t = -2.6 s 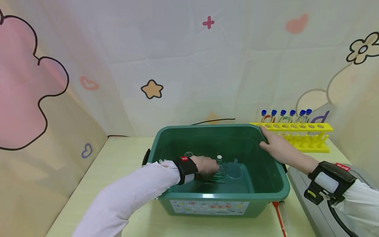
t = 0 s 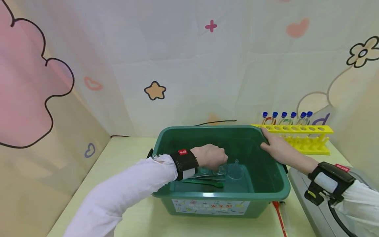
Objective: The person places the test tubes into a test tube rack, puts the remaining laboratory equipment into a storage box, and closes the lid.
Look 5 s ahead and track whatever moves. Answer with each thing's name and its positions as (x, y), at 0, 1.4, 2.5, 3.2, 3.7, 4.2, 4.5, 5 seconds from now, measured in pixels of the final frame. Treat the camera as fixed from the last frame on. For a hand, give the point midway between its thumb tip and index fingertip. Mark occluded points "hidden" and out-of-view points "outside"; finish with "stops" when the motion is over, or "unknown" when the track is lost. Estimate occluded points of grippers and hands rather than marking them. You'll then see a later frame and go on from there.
left hand: (218, 163) (167, 139) (165, 142) stops
right hand: (258, 134) (258, 134) (270, 137) (277, 205) unknown

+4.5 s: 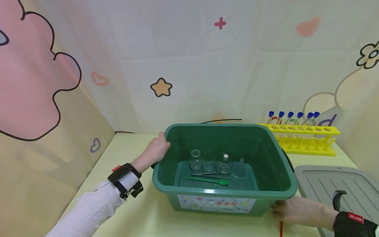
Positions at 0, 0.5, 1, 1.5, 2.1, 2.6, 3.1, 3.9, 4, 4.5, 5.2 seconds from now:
red plastic spoon: (281, 224) (288, 217) (314, 177) (302, 140) (250, 136) (223, 146) (209, 164) (215, 185) (215, 185) (219, 188) (218, 188)
right hand: (277, 209) (286, 203) (315, 166) (308, 145) (258, 136) (230, 146) (214, 161) (217, 179) (218, 179) (213, 181) (218, 176)

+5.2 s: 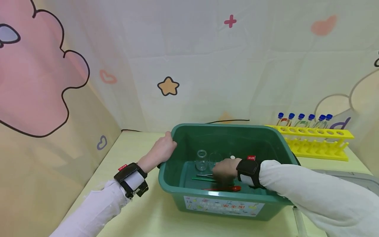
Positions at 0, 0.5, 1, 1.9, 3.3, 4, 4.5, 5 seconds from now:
clear plastic syringe: (300, 223) (300, 223) (300, 223) (300, 223) (302, 224) (313, 183) (321, 152) (265, 135)
right hand: (225, 178) (225, 163) (235, 146) (296, 130) (291, 205) unknown

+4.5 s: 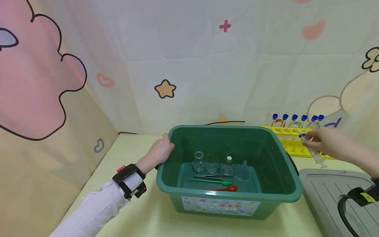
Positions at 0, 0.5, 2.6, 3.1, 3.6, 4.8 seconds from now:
clear plastic syringe: (313, 151) (259, 134) hidden hidden hidden hidden
right hand: (297, 143) (246, 131) unknown

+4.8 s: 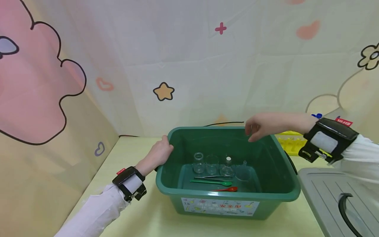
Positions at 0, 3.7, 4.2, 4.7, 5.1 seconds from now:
gray box lid with black handle: (349, 213) hidden hidden (343, 181) (290, 171)

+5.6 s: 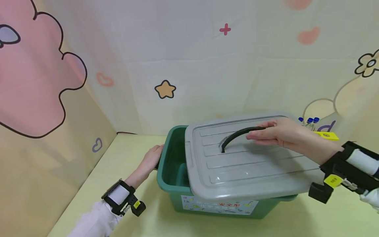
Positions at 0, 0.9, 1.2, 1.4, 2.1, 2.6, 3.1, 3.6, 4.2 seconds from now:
gray box lid with black handle: (252, 157) (227, 151) (225, 155) (224, 156) (223, 158) stops
right hand: (252, 129) (228, 135) (226, 137) (224, 139) (225, 145) (225, 140) (225, 137) (227, 143) (232, 135)

